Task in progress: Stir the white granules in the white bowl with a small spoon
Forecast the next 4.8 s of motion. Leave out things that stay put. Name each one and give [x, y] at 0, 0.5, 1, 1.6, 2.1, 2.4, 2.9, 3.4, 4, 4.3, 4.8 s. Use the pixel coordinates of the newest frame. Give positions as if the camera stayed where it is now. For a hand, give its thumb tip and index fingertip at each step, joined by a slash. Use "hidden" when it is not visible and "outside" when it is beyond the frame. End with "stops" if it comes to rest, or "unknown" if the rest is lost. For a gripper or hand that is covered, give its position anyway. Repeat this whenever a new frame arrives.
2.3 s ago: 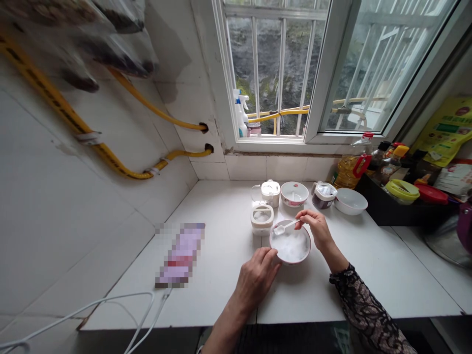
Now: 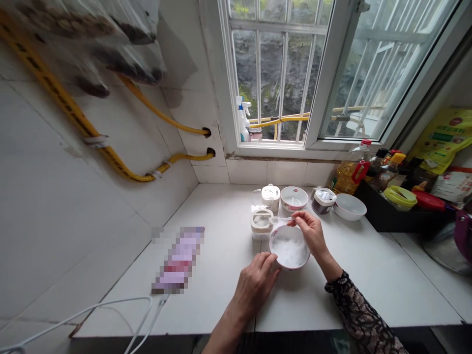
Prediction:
small white plastic spoon: [281, 219] [273, 220] [287, 242] [290, 234] [291, 233] [286, 237] [286, 236] [286, 235] [280, 217] [267, 221] [288, 231]
right hand: [295, 217]/[293, 217] [288, 224]/[280, 226] [292, 234]/[288, 239] [301, 224]/[298, 226] [304, 222]/[300, 224] [294, 231]/[290, 236] [295, 228]/[291, 230] [297, 225]/[294, 226] [295, 215]/[294, 216] [282, 224]/[275, 225] [298, 226]/[292, 230]

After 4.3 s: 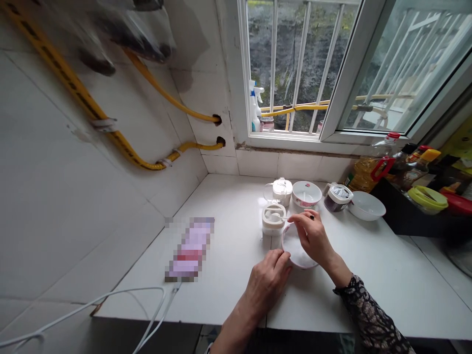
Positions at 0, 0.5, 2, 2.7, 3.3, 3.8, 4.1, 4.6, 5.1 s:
small white plastic spoon: [281, 217] [302, 229] [297, 211] [301, 228] [298, 231] [295, 236] [299, 233] [298, 220] [290, 211]
right hand: [297, 221]/[289, 222] [312, 225]/[307, 228] [312, 211]/[310, 211] [314, 222]/[308, 225] [310, 223]/[305, 226] [305, 230]/[302, 235] [311, 224]/[307, 225] [314, 216]/[311, 217] [307, 218]/[300, 218]

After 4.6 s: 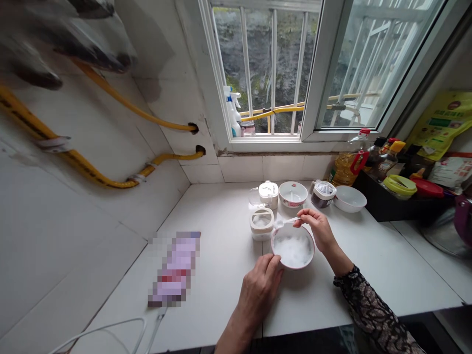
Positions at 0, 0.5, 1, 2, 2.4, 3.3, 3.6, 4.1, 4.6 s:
small white plastic spoon: [286, 221] [276, 214] [286, 234] [289, 232] [288, 227] [293, 229] [288, 232] stops
right hand: [300, 215]/[298, 216] [293, 218]/[287, 219] [294, 229]/[289, 232] [300, 223]/[296, 224] [301, 218]/[298, 219] [302, 222]/[297, 225] [297, 226]/[293, 230] [299, 224]/[295, 227] [297, 226]/[291, 231]

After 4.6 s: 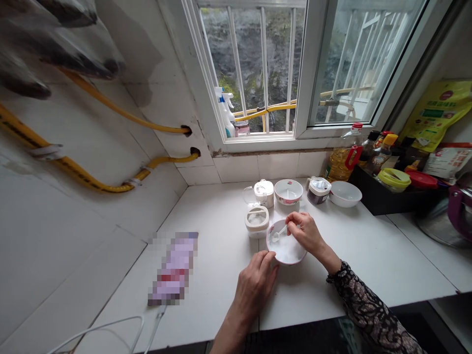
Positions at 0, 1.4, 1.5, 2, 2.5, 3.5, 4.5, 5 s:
small white plastic spoon: [282, 230] [285, 225] [283, 229] [282, 229] [282, 230] [282, 230] [265, 218] [280, 233]
right hand: [291, 223]/[286, 228] [295, 218]/[290, 220] [291, 223]/[287, 226] [293, 221]/[288, 223] [292, 222]/[288, 223] [291, 223]/[287, 226] [278, 220]/[270, 222] [288, 227]/[284, 232]

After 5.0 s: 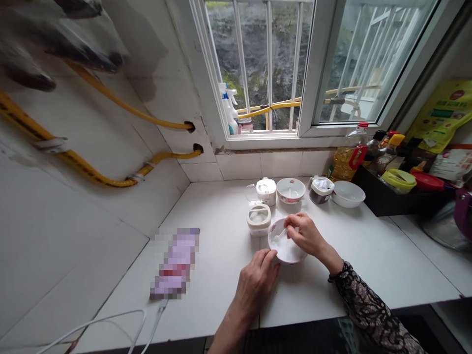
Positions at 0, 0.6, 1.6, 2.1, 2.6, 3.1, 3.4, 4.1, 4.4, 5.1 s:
small white plastic spoon: [282, 232] [282, 234] [281, 220] [273, 209] [280, 233] [284, 229] [285, 227] [268, 215] [286, 226] [286, 228]
right hand: [290, 226]/[286, 231] [290, 226]/[287, 232] [293, 209]/[290, 211] [288, 213]/[279, 210] [288, 226]/[283, 232] [294, 218]/[290, 221] [296, 217]/[292, 219] [283, 218]/[275, 220] [296, 219]/[291, 220] [296, 216]/[293, 219]

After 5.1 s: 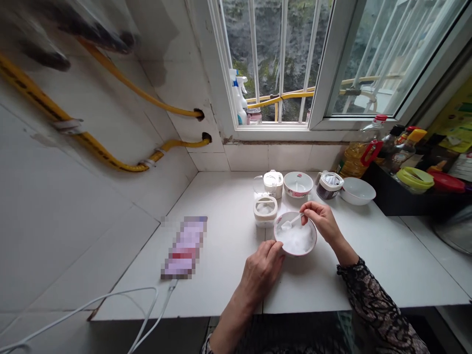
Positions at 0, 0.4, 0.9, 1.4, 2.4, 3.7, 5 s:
small white plastic spoon: [293, 221] [293, 219] [291, 210] [276, 208] [290, 222] [294, 212] [291, 226]
right hand: [303, 210]/[300, 213] [304, 209]/[301, 212] [307, 205]/[301, 206] [292, 213]/[282, 213] [303, 213]/[298, 217] [307, 210]/[301, 213] [300, 219]/[296, 225]

